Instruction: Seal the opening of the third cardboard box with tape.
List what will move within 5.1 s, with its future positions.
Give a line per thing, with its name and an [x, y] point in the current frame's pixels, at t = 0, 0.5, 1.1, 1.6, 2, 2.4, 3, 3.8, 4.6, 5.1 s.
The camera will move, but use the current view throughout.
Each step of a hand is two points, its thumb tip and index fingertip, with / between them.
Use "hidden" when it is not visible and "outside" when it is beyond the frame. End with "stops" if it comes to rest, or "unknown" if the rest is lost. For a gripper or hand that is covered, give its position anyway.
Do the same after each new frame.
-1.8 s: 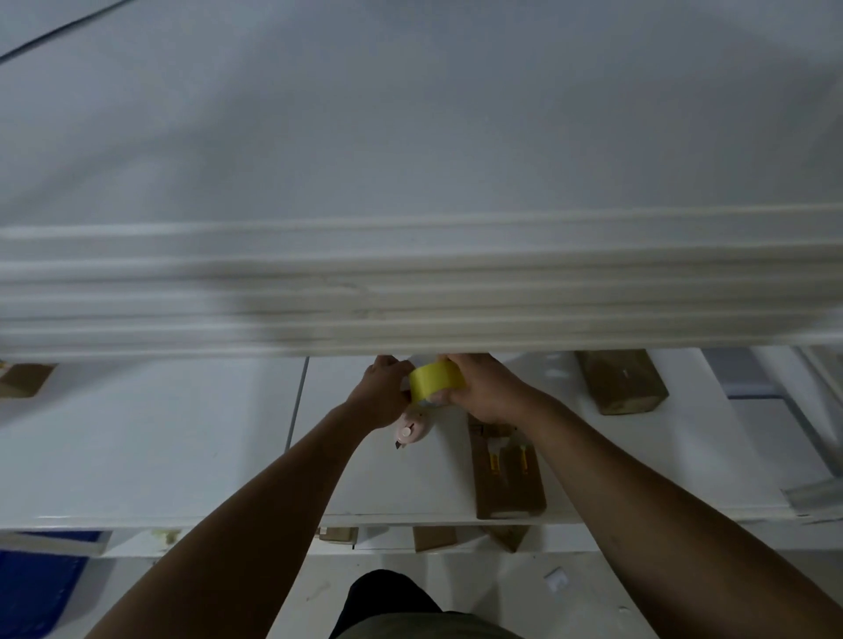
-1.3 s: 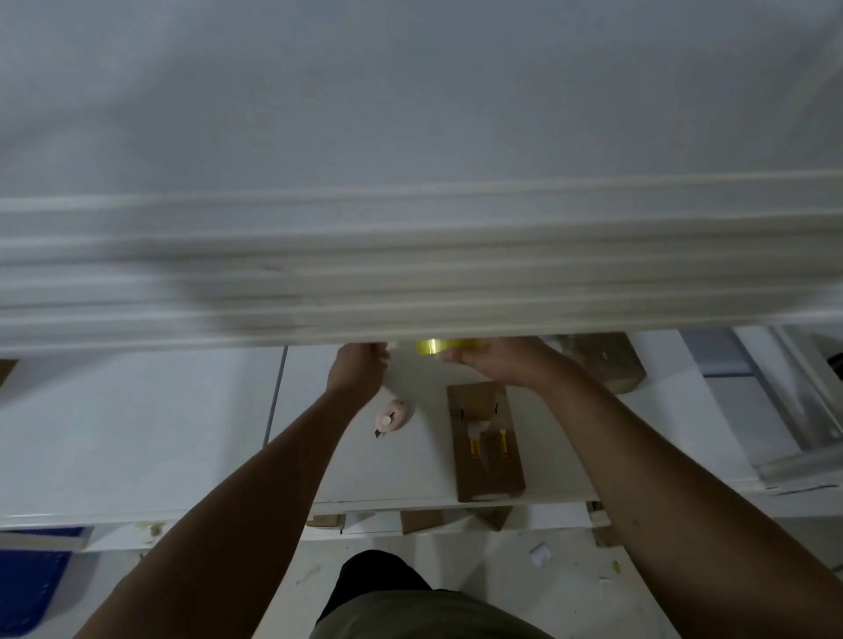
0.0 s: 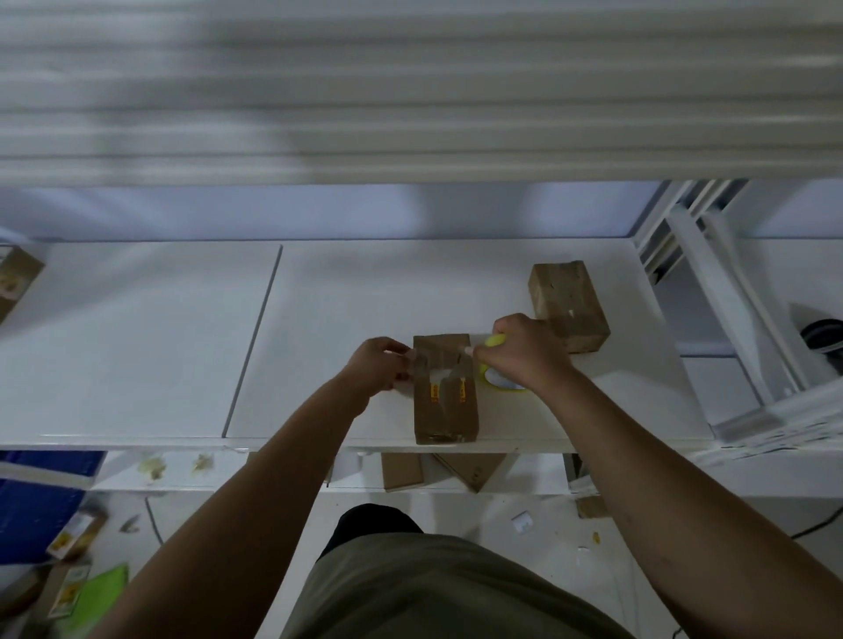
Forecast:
yellow tape roll: [506, 365] [503, 364] [454, 331] [399, 311] [381, 324] [368, 345] stops
cardboard box with yellow and red label: [445, 387] [445, 387] [376, 340] [289, 330] [289, 342] [290, 345] [290, 348] [274, 347] [231, 348] [239, 338]
small pink box cutter: [362, 365] [362, 365] [362, 365] [362, 365] [362, 365] [359, 364] [365, 365] [353, 381] hidden hidden
left hand: [411, 356]/[409, 359] [400, 359]/[410, 366] [358, 312]/[345, 311] [274, 308]/[269, 308] [276, 315]/[277, 322] [278, 316]/[275, 321] [275, 318]/[274, 324] [253, 318]/[261, 321] [210, 318]/[219, 318] [217, 310]/[217, 300]
right hand: [471, 349]/[499, 355] [467, 344]/[497, 354] [460, 311]/[460, 314] [381, 312]/[422, 308] [376, 329]/[393, 305] [359, 356]/[363, 350] [353, 369]/[362, 353] [332, 384]/[365, 384] [292, 333]/[309, 311] [270, 317]/[285, 297]

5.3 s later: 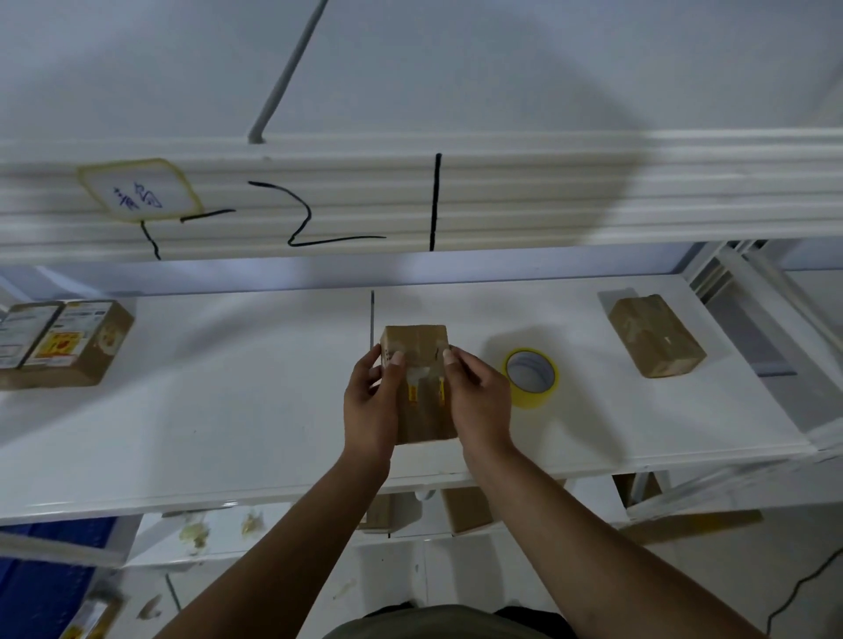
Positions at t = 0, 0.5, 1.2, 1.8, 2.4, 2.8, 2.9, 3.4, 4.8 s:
yellow tape roll: [528, 377] [528, 377] [528, 377] [529, 374] [538, 364] [536, 358] [524, 370] [519, 366] [502, 386]
cardboard box with yellow and red label: [420, 383] [415, 393] [418, 417] [427, 400] [436, 396] stops
left hand: [393, 353]/[383, 343] [372, 353]/[381, 360] [404, 393]/[397, 385] [424, 377]/[403, 361] [502, 384]/[497, 320] [488, 363]/[500, 345] [474, 360]/[488, 351] [398, 365]/[405, 363] [403, 373]/[405, 394]
right hand: [451, 353]/[445, 346] [426, 354]/[436, 370] [431, 403]/[436, 398] [519, 391]/[516, 366] [541, 396]/[535, 389] [536, 390]/[535, 381] [530, 384]/[538, 382] [479, 354]/[528, 360] [471, 375]/[495, 369]

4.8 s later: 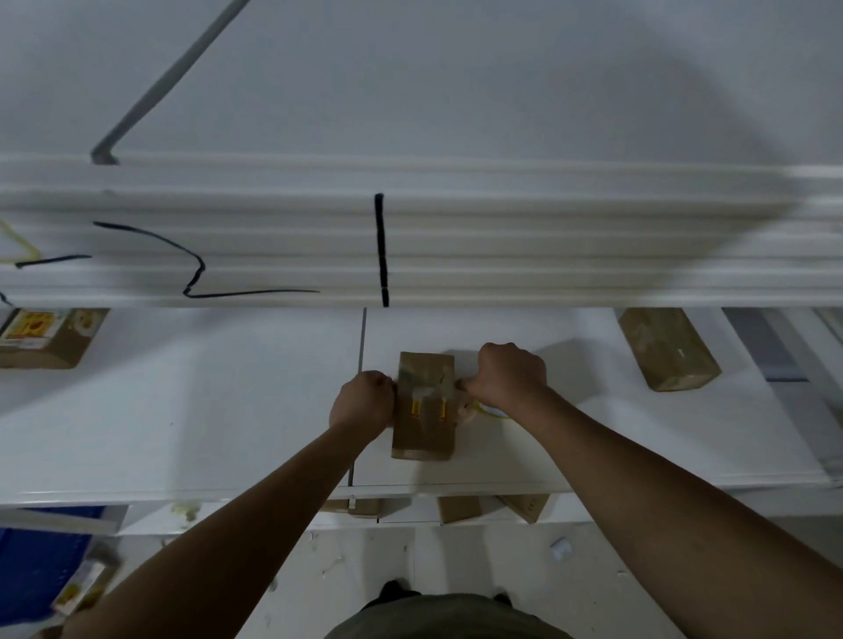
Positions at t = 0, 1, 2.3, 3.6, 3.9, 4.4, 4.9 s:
yellow tape roll: [495, 399] [487, 349] [535, 372] [531, 364] [525, 375] stops
cardboard box with yellow and red label: [425, 406] [414, 353] [454, 371] [412, 391] [409, 399] stops
small pink box cutter: [465, 411] [465, 411] [465, 411] [465, 411] [465, 411] [460, 407] [464, 370]
left hand: [392, 373]/[393, 396] [411, 315]/[427, 331] [437, 314]/[463, 344] [402, 360]/[405, 373] [402, 362]/[395, 382] stops
right hand: [464, 379]/[489, 377] [503, 335]/[525, 368] [503, 330]/[563, 356] [496, 361]/[530, 367] [489, 402]/[517, 388] [473, 416]/[464, 402] [453, 365]/[469, 378]

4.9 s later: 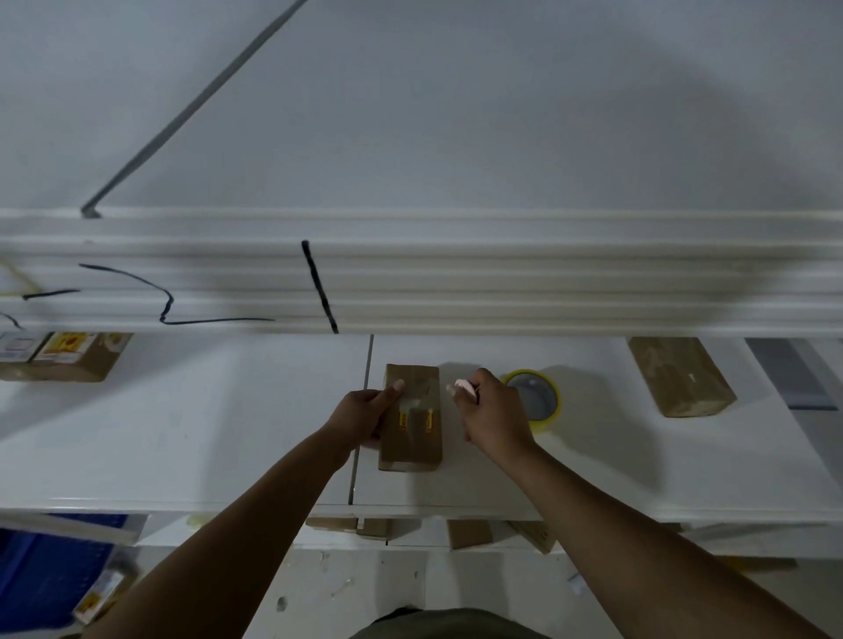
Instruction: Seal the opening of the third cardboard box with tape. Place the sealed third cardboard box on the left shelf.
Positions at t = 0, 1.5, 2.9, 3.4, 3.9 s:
cardboard box with yellow and red label: [411, 418] [402, 410] [347, 524] [181, 547] [44, 476]
small pink box cutter: [465, 391] hidden [479, 446] stops
left hand: [400, 383]/[399, 405] [371, 374]/[389, 381] [309, 488]/[335, 491] [69, 529]/[166, 492] outside
right hand: [454, 386]/[470, 400] [442, 383]/[439, 369] [382, 506]/[342, 523] [200, 564]/[195, 506] outside/[43, 437]

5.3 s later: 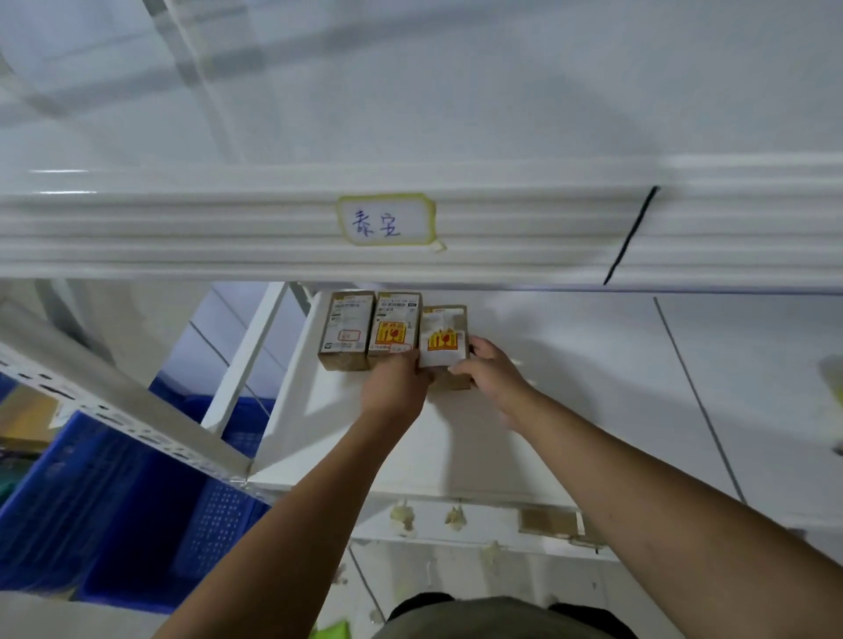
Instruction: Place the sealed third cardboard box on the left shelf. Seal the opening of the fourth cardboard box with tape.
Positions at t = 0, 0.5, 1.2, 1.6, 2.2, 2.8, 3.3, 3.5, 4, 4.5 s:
left hand: [433, 368]/[424, 359] [429, 358]/[423, 340] [668, 377]/[674, 388] outside outside outside outside outside outside outside
right hand: [453, 372]/[454, 344] [450, 353]/[465, 330] [713, 403]/[701, 414] outside outside outside outside outside outside outside

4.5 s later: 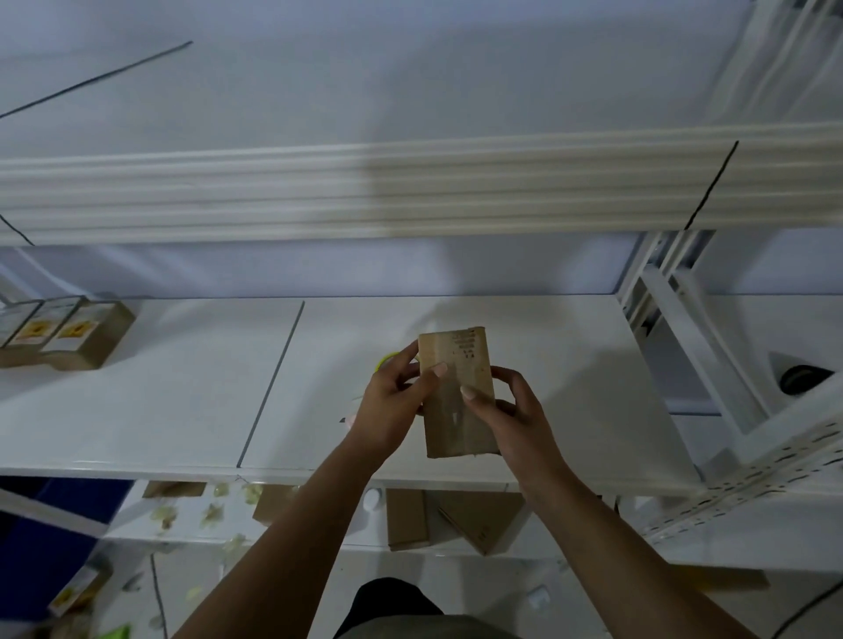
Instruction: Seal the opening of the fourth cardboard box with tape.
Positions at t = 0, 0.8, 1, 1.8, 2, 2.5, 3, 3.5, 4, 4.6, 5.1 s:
yellow tape roll: [390, 369] [390, 369] [390, 369] [465, 340] [550, 379] [543, 419] [539, 418] [523, 405] [492, 389] [424, 367] [412, 368]
plain brown cardboard box: [458, 393] [464, 398] [460, 396] [463, 397] [463, 397] [463, 397] [463, 397] [451, 382] [397, 363] [321, 360] [317, 362]
left hand: [436, 363]/[440, 342] [362, 383]/[362, 366] [364, 400]/[363, 385] [383, 339]/[395, 329] [417, 349]/[428, 343] [426, 372]/[431, 370] [431, 377]/[429, 378] [449, 354]/[447, 374] [376, 336]/[392, 355] [316, 335]/[317, 340] [318, 336]/[314, 355]
right hand: [465, 386]/[479, 370] [468, 388]/[481, 401] [459, 389]/[492, 381] [461, 331]/[487, 340] [510, 342]/[563, 360] [490, 376]/[531, 401] [480, 380]/[527, 396] [493, 366]/[523, 395] [460, 361]/[510, 373] [412, 391]/[414, 375] [362, 427]/[371, 411]

